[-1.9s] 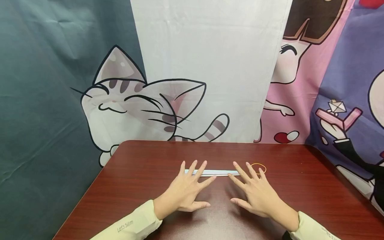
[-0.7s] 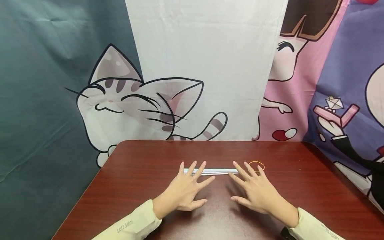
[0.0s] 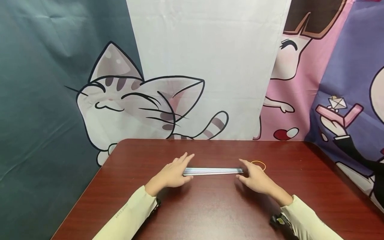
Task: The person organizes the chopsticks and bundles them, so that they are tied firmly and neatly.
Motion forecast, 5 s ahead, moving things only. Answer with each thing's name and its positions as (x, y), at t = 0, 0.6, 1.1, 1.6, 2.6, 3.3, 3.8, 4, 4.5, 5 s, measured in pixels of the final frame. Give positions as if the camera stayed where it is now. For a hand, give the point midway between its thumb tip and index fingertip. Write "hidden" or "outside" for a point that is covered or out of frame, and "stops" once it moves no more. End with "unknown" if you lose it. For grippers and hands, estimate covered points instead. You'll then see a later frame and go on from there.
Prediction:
left hand: (192, 166) (184, 172) (185, 174) (186, 176) (184, 180) stops
right hand: (238, 168) (244, 170) (242, 172) (241, 175) (240, 178) (240, 181) stops

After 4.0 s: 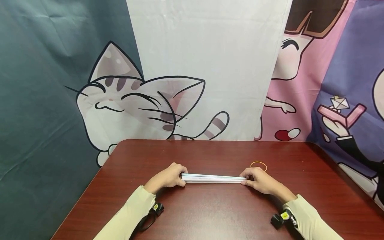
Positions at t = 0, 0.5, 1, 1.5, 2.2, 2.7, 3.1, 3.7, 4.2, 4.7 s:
bundle of pastel chopsticks: (214, 179) (213, 179) (214, 178) (215, 163) (217, 138) (219, 136) (222, 136) (219, 134) (218, 134) (218, 137)
left hand: (184, 183) (184, 183) (184, 181) (187, 165) (190, 138) (195, 136) (198, 136) (195, 134) (193, 133) (195, 137)
right hand: (241, 183) (241, 183) (241, 182) (242, 166) (237, 140) (238, 137) (241, 137) (239, 136) stops

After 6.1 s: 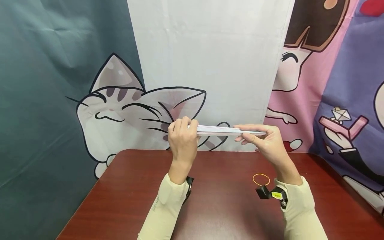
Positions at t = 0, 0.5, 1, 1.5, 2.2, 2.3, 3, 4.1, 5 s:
yellow rubber band: (261, 179) (261, 179) (261, 179) (261, 179) (262, 180) (262, 180) (267, 168) (248, 135) (238, 134)
right hand: (240, 132) (240, 132) (258, 139) (269, 155) (267, 179) (267, 180) (269, 161) (244, 135) (237, 137)

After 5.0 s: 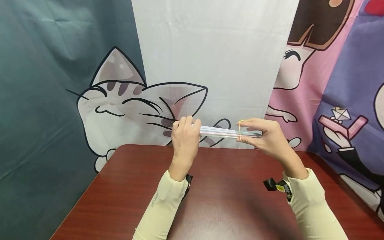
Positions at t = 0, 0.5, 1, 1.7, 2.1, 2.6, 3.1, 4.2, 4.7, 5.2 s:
bundle of pastel chopsticks: (218, 132) (217, 133) (220, 132) (222, 129) (220, 126) (221, 126) (226, 131) stops
yellow rubber band: (240, 131) (234, 135) (237, 133) (242, 134) (245, 135) (256, 134) (257, 132) (257, 136) (249, 138) (247, 141)
right hand: (238, 135) (232, 143) (234, 137) (241, 142) (247, 142) (264, 127) (253, 125) (253, 139) (245, 138) (243, 148)

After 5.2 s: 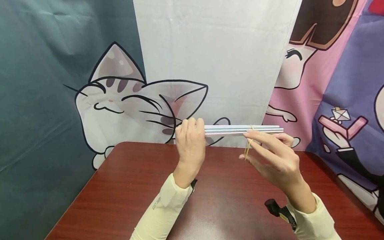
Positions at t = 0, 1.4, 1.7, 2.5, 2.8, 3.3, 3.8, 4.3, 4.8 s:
bundle of pastel chopsticks: (229, 129) (231, 132) (231, 131) (230, 131) (229, 131) (230, 133) (229, 133) (230, 136) (231, 138)
yellow rubber band: (249, 141) (264, 135) (263, 132) (258, 133) (257, 135) (256, 135) (253, 134) (254, 138) (254, 140)
right hand: (245, 149) (268, 128) (259, 130) (256, 135) (254, 135) (258, 133) (256, 134) (260, 140) (257, 142)

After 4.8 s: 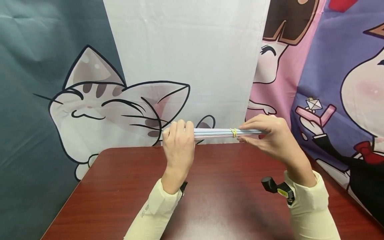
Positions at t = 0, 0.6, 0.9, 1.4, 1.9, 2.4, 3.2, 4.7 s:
bundle of pastel chopsticks: (213, 133) (211, 138) (213, 137) (212, 137) (215, 136) (220, 134) (217, 141) (212, 155)
yellow rubber band: (235, 133) (231, 138) (228, 135) (226, 137) (223, 135) (225, 134) (222, 140) (214, 155)
left hand: (188, 130) (193, 132) (192, 131) (195, 133) (193, 132) (197, 134) (197, 141) (194, 157)
right hand: (238, 135) (227, 139) (232, 137) (224, 140) (224, 135) (231, 129) (228, 138) (228, 157)

